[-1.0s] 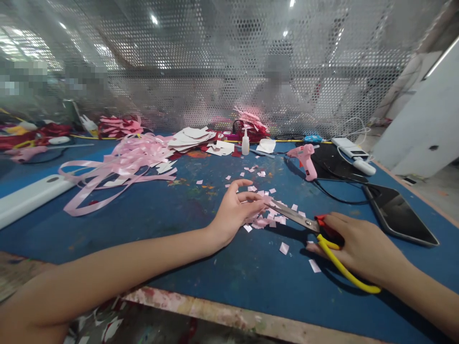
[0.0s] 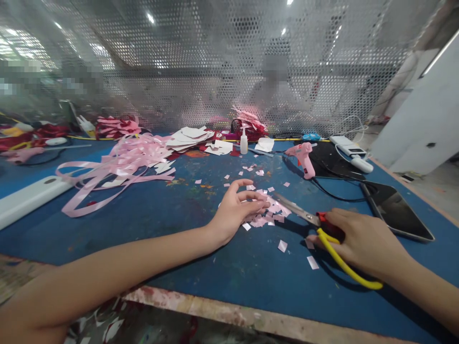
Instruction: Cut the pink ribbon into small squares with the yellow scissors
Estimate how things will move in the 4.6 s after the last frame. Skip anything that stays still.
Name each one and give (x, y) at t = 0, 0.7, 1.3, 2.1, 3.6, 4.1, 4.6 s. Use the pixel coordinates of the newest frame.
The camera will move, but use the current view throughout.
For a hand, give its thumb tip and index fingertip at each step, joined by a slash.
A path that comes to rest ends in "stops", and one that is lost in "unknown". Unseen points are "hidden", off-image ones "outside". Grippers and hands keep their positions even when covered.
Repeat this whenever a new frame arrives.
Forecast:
scissors with yellow and red handles: (318, 223) (313, 229) (317, 222) (314, 224) hidden hidden (338, 216)
stack of white paper circles: (221, 205) (221, 205) (221, 205) (221, 205) (221, 205) (232, 211) (225, 199)
left hand: (268, 203)/(252, 186) (271, 208)/(256, 189) (268, 202)/(252, 185) (273, 210)/(256, 188) (245, 201)/(250, 201) (235, 224)/(230, 201) (225, 198)/(223, 182)
right hand: (313, 235)/(333, 234) (310, 239)/(332, 243) (313, 233)/(328, 232) (311, 235)/(331, 239) unknown

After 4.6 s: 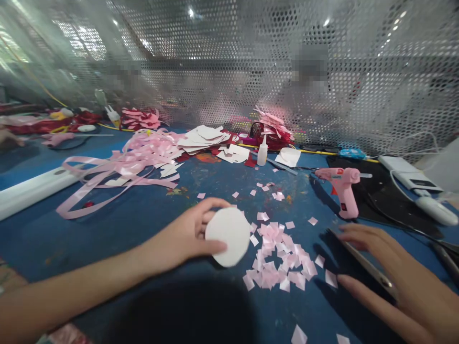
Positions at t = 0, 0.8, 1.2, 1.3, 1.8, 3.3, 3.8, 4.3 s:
stack of white paper circles: (227, 236) (170, 205) stops
pile of small pink ribbon squares: (280, 258) (269, 248) (271, 245) (271, 245) (279, 251) (281, 255) (282, 266) (297, 277)
left hand: (226, 241)/(228, 211) (233, 212)/(228, 189) (244, 208)/(246, 186) (240, 206)/(235, 185) (278, 218)/(274, 191) (283, 251)/(289, 223) (267, 316)/(302, 254) (291, 321)/(317, 278)
right hand: (335, 280)/(325, 235) (277, 224)/(271, 205) (353, 323)/(344, 256) outside/(376, 295) (307, 248)/(302, 224) (271, 176)/(270, 167) (282, 172)/(280, 172) (290, 200)/(286, 200)

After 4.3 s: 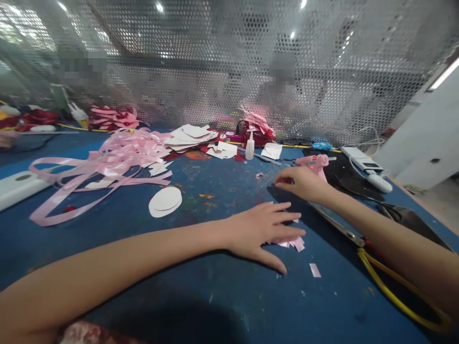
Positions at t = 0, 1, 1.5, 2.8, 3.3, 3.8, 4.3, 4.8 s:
pile of small pink ribbon squares: (290, 240) (280, 236) hidden (307, 237) (291, 234) (301, 236) (292, 239) (287, 239)
left hand: (288, 271)/(304, 237) (298, 256)/(303, 220) (300, 272)/(316, 243) (310, 255)/(323, 239) (294, 274)/(299, 218) unknown
right hand: (278, 185)/(274, 186) (314, 206)/(310, 196) unknown

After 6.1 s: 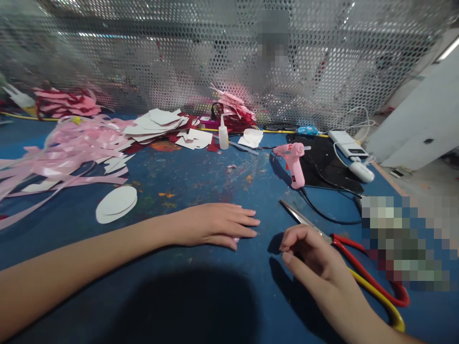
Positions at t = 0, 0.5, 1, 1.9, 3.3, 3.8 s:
pile of small pink ribbon squares: (234, 239) (233, 229) stops
pink hot glue gun: (293, 159) (293, 159) (293, 159) (293, 159) (294, 150) (268, 136)
left hand: (236, 251)/(259, 239) (239, 233)/(260, 221) (236, 244)/(253, 224) (232, 241)/(254, 222) (229, 213)/(241, 208) (232, 204)/(234, 183)
right hand: (284, 253)/(285, 249) (284, 254)/(285, 252) (333, 171)/(327, 172) unknown

